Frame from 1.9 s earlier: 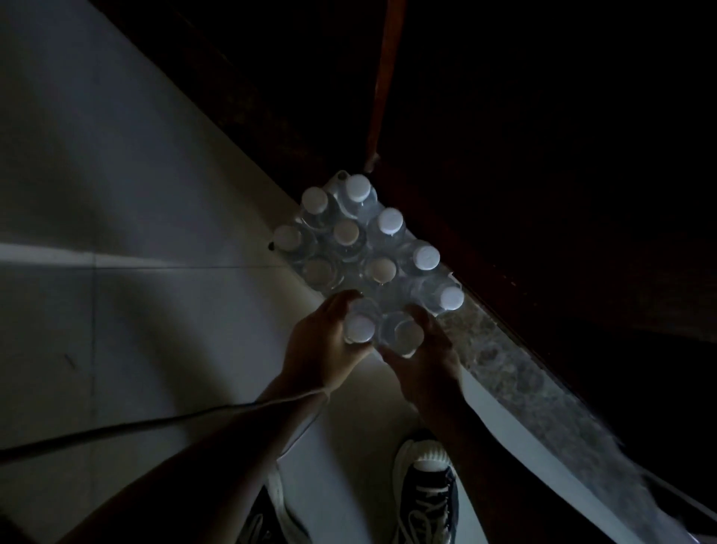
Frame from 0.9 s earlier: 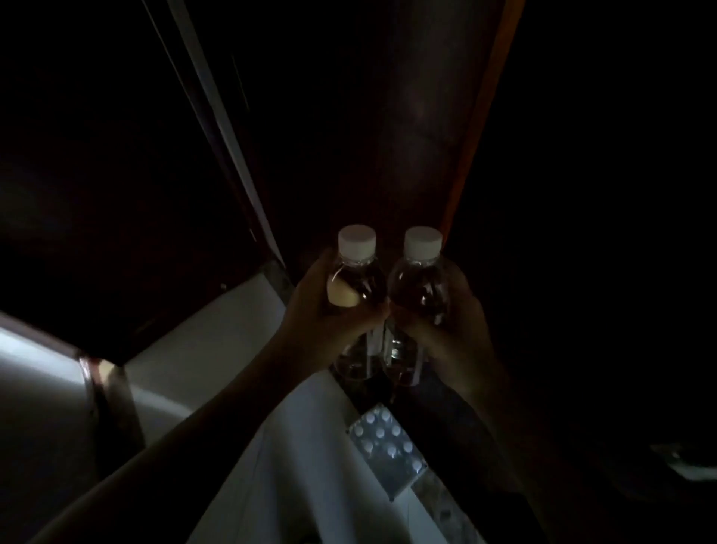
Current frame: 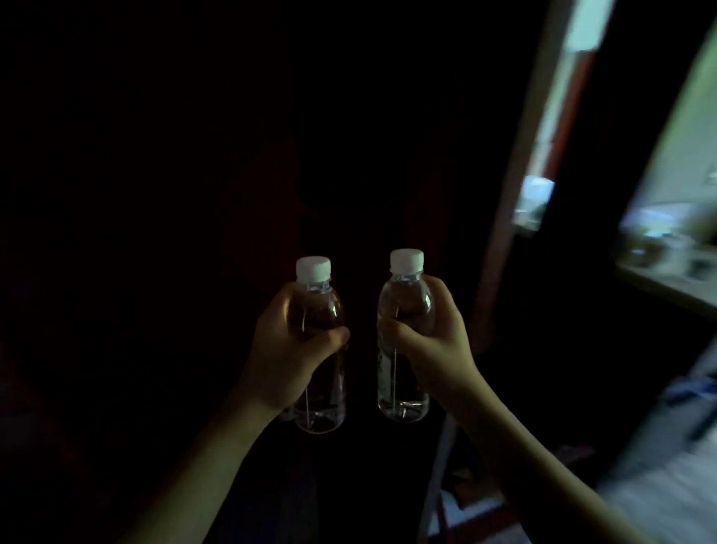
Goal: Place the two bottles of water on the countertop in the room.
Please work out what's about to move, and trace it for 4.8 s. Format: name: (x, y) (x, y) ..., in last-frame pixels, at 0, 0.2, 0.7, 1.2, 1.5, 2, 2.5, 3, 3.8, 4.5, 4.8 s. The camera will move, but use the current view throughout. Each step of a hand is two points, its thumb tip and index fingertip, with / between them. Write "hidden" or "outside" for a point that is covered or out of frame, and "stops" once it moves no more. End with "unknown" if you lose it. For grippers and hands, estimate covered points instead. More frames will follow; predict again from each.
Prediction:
clear water bottle with white cap: (317, 345) (520, 344) outside outside outside outside outside outside outside outside outside
clear water bottle with white cap: (404, 337) (654, 354) outside outside outside outside outside outside outside outside outside
left hand: (344, 331)/(330, 303) (556, 338)/(534, 312) outside outside outside outside outside outside outside outside outside
right hand: (382, 327)/(394, 290) (615, 334)/(639, 300) outside outside outside outside outside outside outside outside outside

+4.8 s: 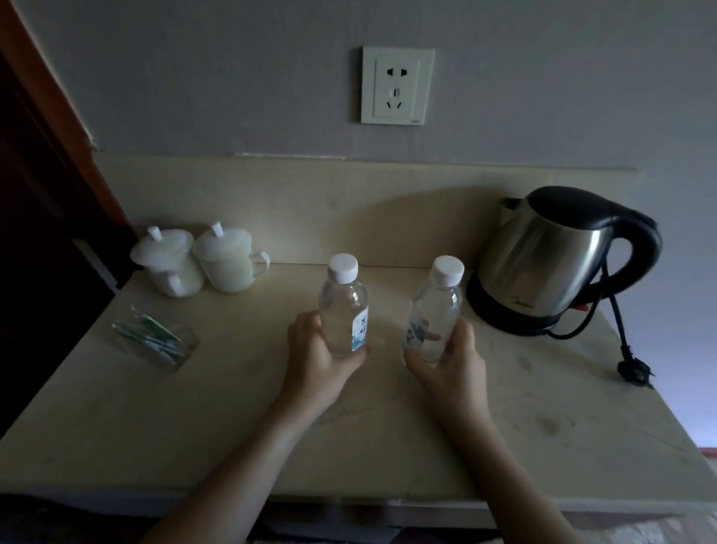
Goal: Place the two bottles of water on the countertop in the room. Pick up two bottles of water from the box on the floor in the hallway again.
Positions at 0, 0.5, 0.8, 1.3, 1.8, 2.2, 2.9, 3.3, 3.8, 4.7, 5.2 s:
clear water bottle with white cap: (344, 310) (355, 248) (360, 235) (361, 234) (359, 233) hidden hidden hidden hidden hidden hidden
clear water bottle with white cap: (434, 311) (408, 250) (398, 234) (397, 234) (394, 230) hidden hidden hidden hidden hidden hidden
left hand: (366, 351)/(341, 327) (366, 290)/(348, 263) (368, 275)/(354, 255) (370, 271)/(355, 252) (309, 279)/(297, 267) outside unknown
right hand: (407, 353)/(436, 320) (396, 289)/(411, 270) (391, 275)/(396, 258) (393, 274)/(399, 253) (360, 276)/(361, 264) outside unknown

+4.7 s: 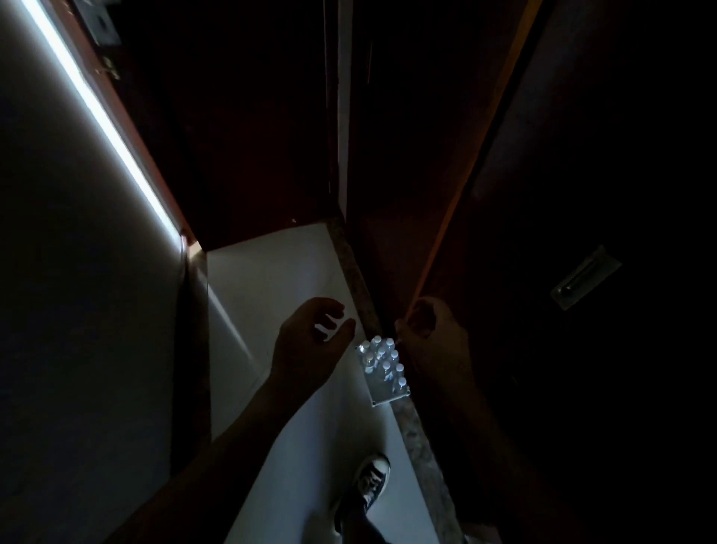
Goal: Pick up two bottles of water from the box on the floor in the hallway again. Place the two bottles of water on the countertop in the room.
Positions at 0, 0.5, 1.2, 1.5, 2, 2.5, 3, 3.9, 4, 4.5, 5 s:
clear water bottle with white cap: hidden (370, 353) (370, 353) (369, 361) (374, 321) (385, 166) outside outside hidden hidden hidden
clear water bottle with white cap: hidden (385, 365) (385, 365) (380, 368) (390, 329) (414, 184) outside outside hidden hidden hidden
left hand: (350, 322)/(343, 309) (373, 310)/(367, 301) (371, 365)/(369, 349) (372, 370)/(371, 356) (377, 336)/(373, 320) (395, 180)/(396, 169) outside outside unknown
right hand: (399, 322)/(411, 305) (396, 309)/(408, 298) (374, 364)/(386, 358) (372, 368)/(386, 362) (376, 330)/(394, 324) (407, 184)/(417, 173) outside outside unknown

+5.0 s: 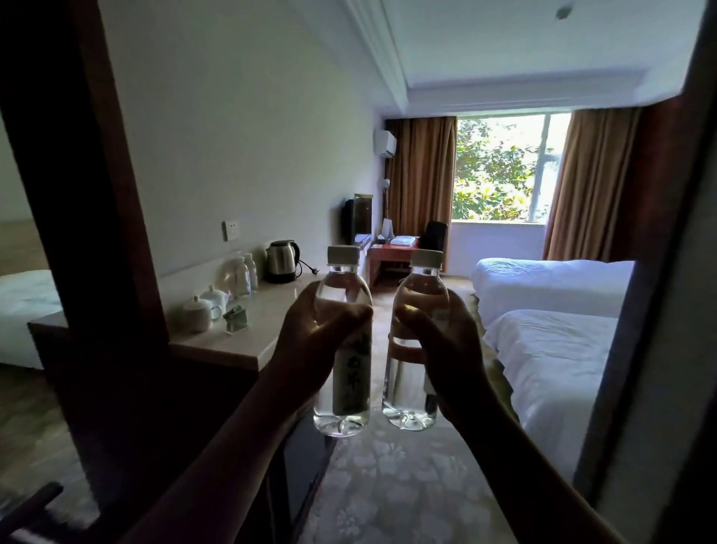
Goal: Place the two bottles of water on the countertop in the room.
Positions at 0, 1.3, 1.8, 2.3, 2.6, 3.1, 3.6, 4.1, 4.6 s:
clear water bottle with white cap: (342, 342) (369, 235) (339, 237) (298, 247) (289, 261) (283, 280) (261, 280) (240, 278) (236, 278)
clear water bottle with white cap: (417, 341) (396, 237) (359, 236) (307, 247) (294, 260) (288, 272) (273, 274) (261, 271) (256, 271)
left hand: (367, 308)/(355, 288) (376, 225)/(372, 224) (345, 229)/(340, 234) (301, 245)/(292, 246) (294, 260)/(274, 264) (290, 286)/(276, 286) (271, 292)/(258, 293) (249, 294)/(239, 294) (245, 294)/(234, 293)
right hand: (395, 308)/(405, 287) (390, 226)/(392, 223) (354, 229)/(353, 225) (304, 243)/(301, 240) (290, 261)/(290, 254) (288, 281)/(287, 265) (276, 285)/(281, 280) (264, 284)/(268, 278) (263, 285)/(264, 279)

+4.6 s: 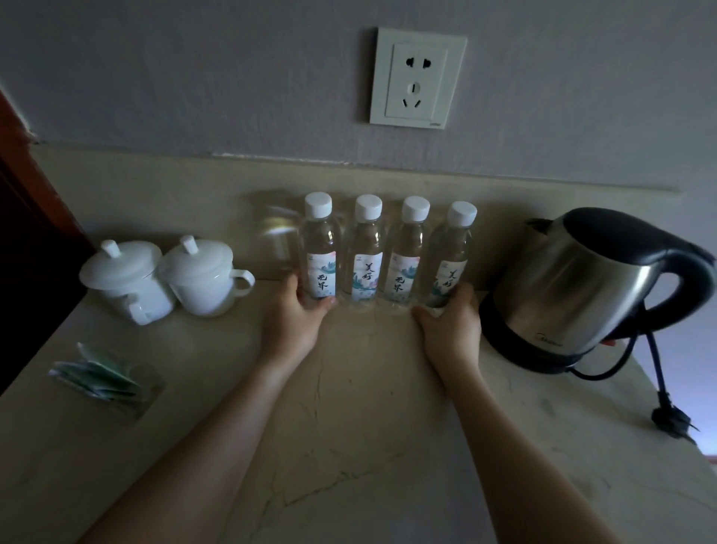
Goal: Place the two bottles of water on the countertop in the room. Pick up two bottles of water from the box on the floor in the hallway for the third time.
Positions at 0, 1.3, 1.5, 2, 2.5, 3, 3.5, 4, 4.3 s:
clear water bottle with white cap: (319, 250) (306, 332) hidden hidden hidden hidden hidden hidden hidden
right hand: (418, 309)/(444, 294) outside unknown

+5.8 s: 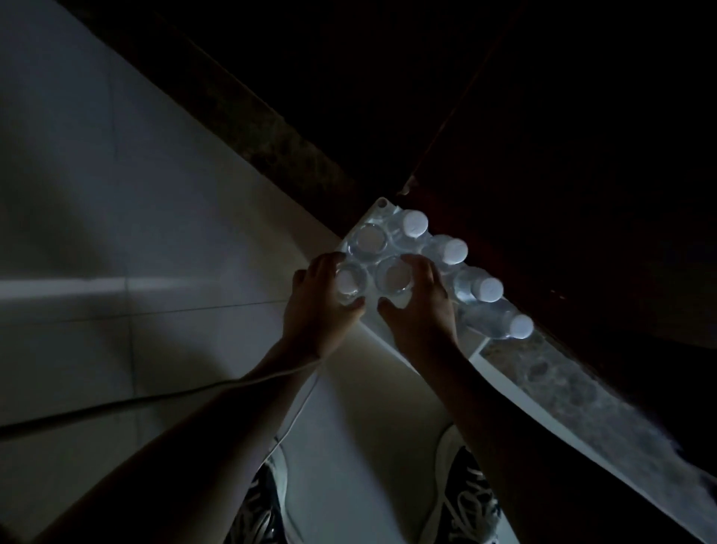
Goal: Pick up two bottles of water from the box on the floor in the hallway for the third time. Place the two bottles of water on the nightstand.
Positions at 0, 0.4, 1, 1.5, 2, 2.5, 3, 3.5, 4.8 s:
right hand: (380, 301)/(400, 260) (366, 294)/(394, 257) unknown

